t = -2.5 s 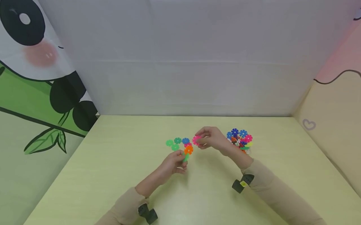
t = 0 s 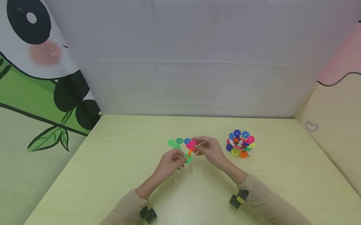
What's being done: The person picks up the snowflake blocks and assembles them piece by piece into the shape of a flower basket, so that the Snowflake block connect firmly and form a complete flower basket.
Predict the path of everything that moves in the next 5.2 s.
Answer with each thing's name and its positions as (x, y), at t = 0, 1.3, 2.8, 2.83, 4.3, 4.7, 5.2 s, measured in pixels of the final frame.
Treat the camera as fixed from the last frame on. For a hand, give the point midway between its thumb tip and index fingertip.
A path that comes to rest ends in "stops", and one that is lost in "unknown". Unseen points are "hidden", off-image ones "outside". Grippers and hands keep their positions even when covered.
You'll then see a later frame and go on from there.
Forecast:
snowflake block chain with green and orange end: (189, 156) (178, 159) (187, 157) (187, 157) (178, 163) stops
pink snowflake block: (192, 146) (180, 149) (190, 147) (191, 147) (180, 155) stops
blue snowflake block: (187, 141) (194, 139) (197, 145) (197, 145) (183, 149) stops
left hand: (180, 157) (168, 161) (180, 152) (180, 152) (175, 152) stops

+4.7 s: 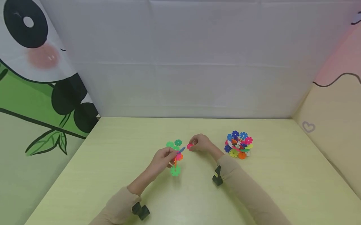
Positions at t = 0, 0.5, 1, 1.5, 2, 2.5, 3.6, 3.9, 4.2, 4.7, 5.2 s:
snowflake block chain with green and orange end: (176, 164) (178, 164) (182, 164) (181, 165) (169, 165) (159, 167) (174, 167) (175, 166) (176, 166) (180, 164) (180, 170)
pink snowflake block: (178, 157) (180, 156) (185, 156) (184, 156) (171, 157) (160, 160) (176, 159) (177, 159) (178, 159) (182, 158) (180, 164)
blue snowflake block: (182, 150) (184, 149) (189, 151) (189, 152) (175, 152) (163, 154) (179, 153) (181, 153) (181, 153) (185, 151) (183, 156)
pink snowflake block: (191, 147) (194, 146) (196, 145) (193, 148) (180, 147) (168, 149) (185, 148) (186, 149) (186, 148) (189, 147) (188, 151)
orange snowflake block: hidden hidden hidden hidden (179, 157) (178, 156) (195, 147) (195, 148) (195, 147) (197, 145) (195, 149)
left hand: (173, 155) (175, 154) (180, 155) (180, 154) (167, 155) (155, 158) (171, 158) (173, 158) (173, 158) (178, 149) (183, 149)
right hand: (185, 146) (188, 146) (190, 144) (188, 145) (179, 142) (173, 154) (191, 147) (191, 148) (190, 146) (191, 146) (190, 149)

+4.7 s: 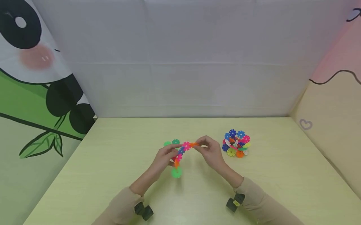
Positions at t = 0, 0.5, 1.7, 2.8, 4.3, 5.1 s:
snowflake block chain with green and orange end: (177, 164) (178, 170) (148, 174) (171, 174) (176, 172) (174, 172)
pink snowflake block: (179, 157) (177, 164) (147, 167) (170, 167) (176, 165) (173, 165)
blue snowflake block: (182, 151) (180, 156) (149, 160) (172, 159) (178, 159) (175, 158)
pink snowflake block: (186, 146) (185, 151) (154, 154) (177, 153) (184, 152) (181, 152)
orange snowflake block: (194, 144) (192, 149) (160, 151) (184, 150) (191, 151) (188, 150)
teal green snowflake block: (175, 142) (175, 142) (175, 142) (197, 147) (198, 149) (194, 148)
left hand: (175, 149) (180, 149) (147, 153) (172, 152) (179, 150) (176, 150)
right hand: (188, 146) (187, 149) (171, 141) (193, 145) (195, 148) (190, 147)

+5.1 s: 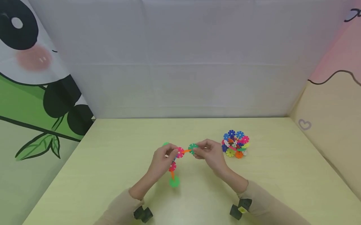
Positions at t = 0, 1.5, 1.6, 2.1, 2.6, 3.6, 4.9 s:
snowflake block chain with green and orange end: (173, 173) (144, 176) (147, 176) (166, 174) (171, 175) (173, 182) (180, 186)
pink snowflake block: (172, 166) (142, 170) (145, 169) (164, 167) (169, 169) (171, 176) (176, 181)
blue snowflake block: (174, 159) (145, 162) (147, 162) (166, 158) (171, 161) (171, 168) (175, 172)
pink snowflake block: (180, 153) (149, 155) (151, 154) (170, 152) (176, 154) (175, 161) (178, 164)
orange snowflake block: (187, 151) (155, 152) (158, 150) (176, 148) (182, 150) (180, 155) (180, 157)
teal green snowflake block: (193, 149) (161, 149) (164, 148) (182, 145) (188, 147) (186, 151) (186, 152)
light green snowflake block: hidden (174, 151) (176, 151) (194, 147) (197, 148) (194, 151) (194, 152)
left hand: (175, 151) (143, 154) (145, 153) (163, 151) (171, 151) (179, 151) (179, 153)
right hand: (189, 147) (170, 151) (172, 150) (190, 147) (192, 149) (189, 152) (189, 152)

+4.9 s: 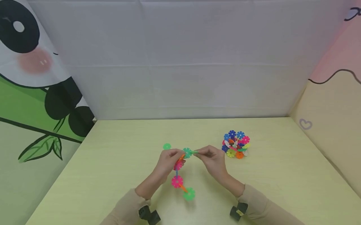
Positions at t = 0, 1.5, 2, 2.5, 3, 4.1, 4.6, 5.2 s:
snowflake block chain with green and orange end: (182, 186) (182, 190) (186, 194) (189, 195) (189, 193) (183, 191) (184, 194) (184, 196)
pink snowflake block: (177, 182) (177, 187) (180, 190) (183, 191) (184, 190) (178, 186) (179, 189) (179, 191)
blue snowflake block: (177, 173) (176, 177) (179, 180) (181, 182) (182, 180) (177, 177) (178, 180) (178, 182)
pink snowflake block: (179, 165) (177, 168) (178, 172) (180, 173) (181, 172) (179, 168) (178, 171) (178, 173)
orange snowflake block: (182, 158) (181, 160) (182, 165) (184, 165) (185, 164) (183, 161) (182, 163) (182, 166)
left hand: (180, 154) (179, 157) (181, 161) (182, 162) (184, 161) (182, 158) (182, 159) (181, 162)

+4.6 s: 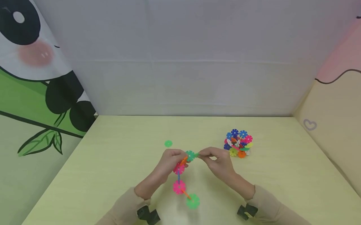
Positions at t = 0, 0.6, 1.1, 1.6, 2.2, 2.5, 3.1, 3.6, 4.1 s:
snowflake block chain with green and orange end: (184, 192) (185, 194) (185, 197) (174, 188) (147, 185) (145, 186) (152, 185) (171, 176) (175, 178)
pink snowflake block: (179, 187) (180, 189) (180, 192) (169, 183) (143, 180) (140, 181) (147, 180) (167, 171) (171, 173)
blue snowflake block: (179, 178) (179, 180) (179, 183) (169, 174) (143, 172) (141, 173) (147, 171) (167, 161) (172, 164)
pink snowflake block: (179, 169) (179, 171) (179, 174) (170, 167) (144, 164) (143, 165) (149, 164) (170, 154) (174, 156)
orange snowflake block: (184, 161) (184, 164) (184, 166) (175, 160) (149, 157) (147, 158) (153, 157) (174, 147) (179, 149)
teal green snowflake block: (190, 156) (189, 158) (190, 161) (181, 154) (156, 153) (154, 154) (159, 152) (181, 142) (185, 144)
light green snowflake block: (197, 156) (195, 158) (196, 160) (188, 153) (163, 152) (160, 153) (166, 151) (188, 142) (194, 144)
light green snowflake block: (168, 144) (168, 144) (168, 144) (168, 144) (168, 144) (168, 143) (172, 149) (196, 145) (203, 145)
left hand: (183, 157) (183, 160) (183, 162) (174, 155) (150, 154) (148, 155) (155, 152) (175, 143) (180, 144)
right hand: (193, 156) (192, 158) (191, 160) (184, 150) (166, 142) (164, 143) (169, 148) (192, 143) (199, 143)

